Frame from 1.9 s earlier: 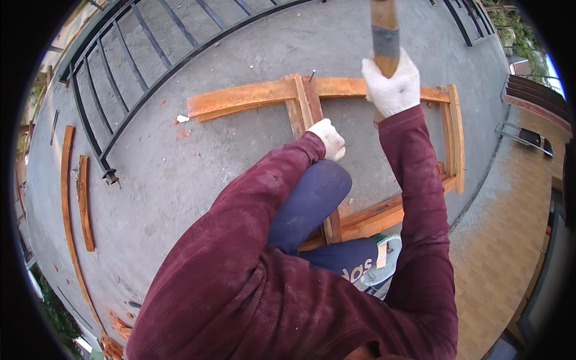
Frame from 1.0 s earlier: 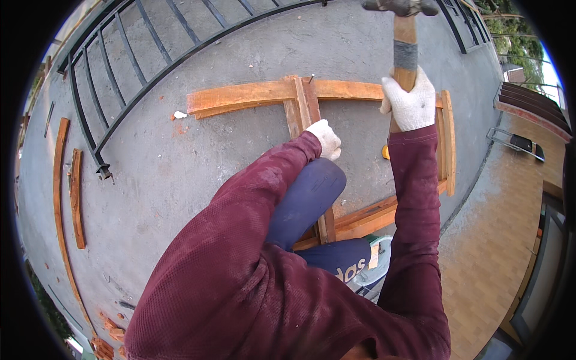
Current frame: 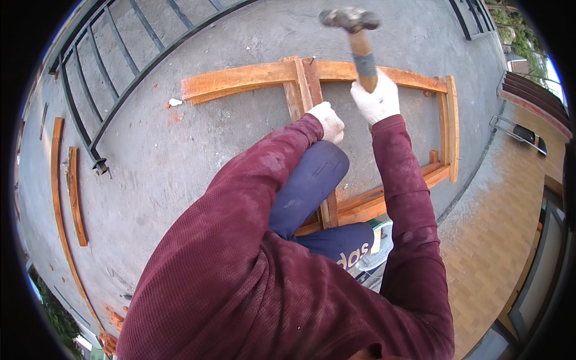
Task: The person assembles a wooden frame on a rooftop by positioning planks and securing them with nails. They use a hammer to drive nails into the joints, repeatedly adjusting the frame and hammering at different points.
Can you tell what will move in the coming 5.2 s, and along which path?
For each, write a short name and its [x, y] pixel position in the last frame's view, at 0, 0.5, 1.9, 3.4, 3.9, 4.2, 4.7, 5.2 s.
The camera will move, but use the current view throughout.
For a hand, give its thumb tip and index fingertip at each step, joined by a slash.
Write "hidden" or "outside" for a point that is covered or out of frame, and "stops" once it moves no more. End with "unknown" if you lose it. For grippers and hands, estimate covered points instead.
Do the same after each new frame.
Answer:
ball-peen hammer with taped wooden handle: [365, 67] [462, 19] [345, 83] [374, 63] [346, 89] [501, 55] [379, 81] [353, 81]
right hand: [364, 84]/[367, 77] [437, 2]/outside [354, 106]/[358, 100] [369, 114]/[372, 108] [360, 115]/[362, 109] [448, 67]/[449, 57] [367, 118]/[369, 115] [363, 113]/[365, 105]

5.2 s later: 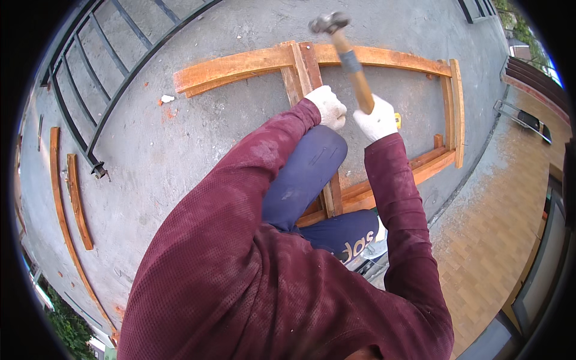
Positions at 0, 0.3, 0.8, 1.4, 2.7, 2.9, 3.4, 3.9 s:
ball-peen hammer with taped wooden handle: [352, 66] [379, 39] [353, 77] [345, 180] stops
steel nail: hidden hidden hidden hidden hidden hidden [389, 222] [404, 241]
left hand: [341, 123]/[332, 120] [340, 116]/[331, 113] [338, 111]/[328, 108] [332, 87]/[330, 84] [293, 138]/[292, 129] [295, 134]/[293, 126] [297, 138]/[297, 130] [360, 206]/[372, 188]
right hand: [363, 99]/[365, 91] [372, 107]/[376, 95] [357, 124]/[361, 117] [339, 179]/[329, 181] [364, 214]/[363, 209] [368, 212]/[368, 208] [380, 209]/[379, 206] [401, 219]/[400, 211]

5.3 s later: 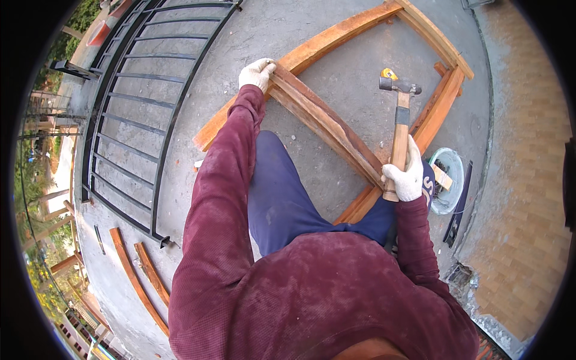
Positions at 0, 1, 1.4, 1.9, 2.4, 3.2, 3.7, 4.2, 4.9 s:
ball-peen hammer with taped wooden handle: [401, 126] [321, 77] [301, 83] [307, 78] [318, 83] [306, 95] [328, 68] hidden hidden
left hand: [273, 66]/[274, 63] [282, 71]/[280, 66] [284, 73]/[283, 69] [285, 72]/[283, 68] [238, 91]/[234, 100] stops
right hand: [388, 162]/[403, 135] [323, 94]/[327, 78] [306, 98]/[312, 87] [307, 94]/[315, 84] [311, 90]/[319, 75] [302, 108]/[304, 105] [306, 85]/[308, 81] outside unknown

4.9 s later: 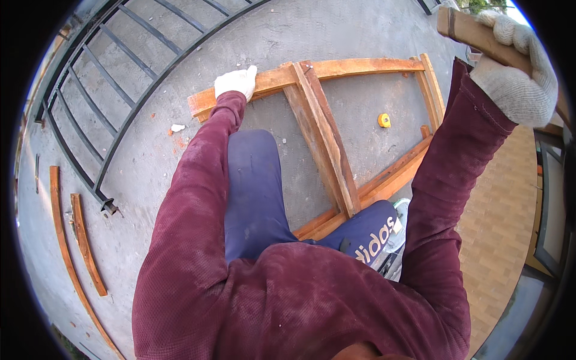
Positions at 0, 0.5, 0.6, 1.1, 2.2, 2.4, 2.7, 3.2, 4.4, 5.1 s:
ball-peen hammer with taped wooden handle: [527, 65] [427, 63] [532, 89] [357, 89] [341, 104] [316, 109] [323, 112] [321, 118] [324, 115] [325, 111]
left hand: [253, 70]/[247, 78] [252, 67]/[246, 73] [253, 69]/[248, 76] [252, 76]/[252, 76] [255, 73]/[248, 78] [252, 72]/[244, 78] [254, 72]/[242, 80] [257, 72]/[241, 83] [250, 73]/[236, 85] [254, 69]/[245, 78]
right hand: [504, 44]/[504, 29] [395, 93]/[394, 79] [485, 63]/[484, 48] [343, 124]/[344, 116] [323, 123]/[325, 120] [305, 129]/[309, 127] [309, 131]/[314, 128] [309, 132]/[311, 129] [315, 133]/[320, 129] [315, 132]/[318, 132]

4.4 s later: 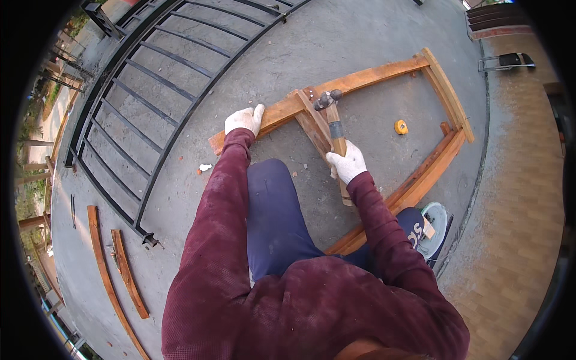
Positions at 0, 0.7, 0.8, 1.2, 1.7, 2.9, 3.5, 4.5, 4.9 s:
ball-peen hammer with taped wooden handle: [337, 135] [336, 131] [356, 103] [507, 72] [498, 30] hidden [328, 122] [334, 100] [358, 104]
left hand: [263, 105]/[254, 117] [266, 101]/[261, 109] [265, 102]/[261, 109] [261, 108]/[259, 107] [261, 105]/[260, 102] stops
right hand: [330, 153]/[334, 148] [330, 153]/[332, 152] [345, 133]/[348, 129] [417, 59]/[414, 47] [443, 37]/[437, 19] [465, 7]/outside [322, 156]/[325, 151] [337, 144]/[337, 135] [336, 124]/[336, 119]

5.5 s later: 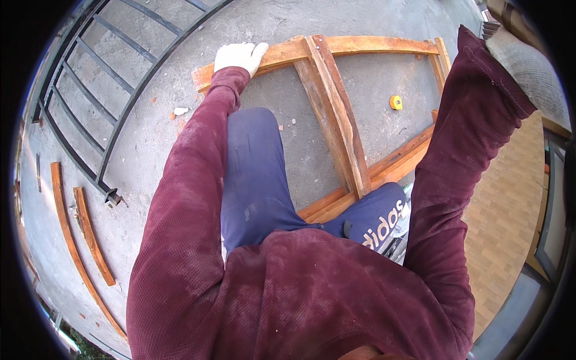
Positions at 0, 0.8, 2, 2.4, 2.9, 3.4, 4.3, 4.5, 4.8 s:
ball-peen hammer with taped wooden handle: [354, 77] [329, 86] [366, 191] [339, 202] stops
steel nail: hidden hidden hidden hidden hidden hidden [387, 187] [372, 183] [363, 182]
left hand: [266, 49]/[256, 52] [271, 48]/[256, 52] [371, 150]/[362, 140] [367, 149]/[358, 141] [367, 154]/[360, 146] [367, 153]/[360, 145] [383, 198]/[384, 193] [367, 190]/[369, 186] [360, 187]/[362, 185]

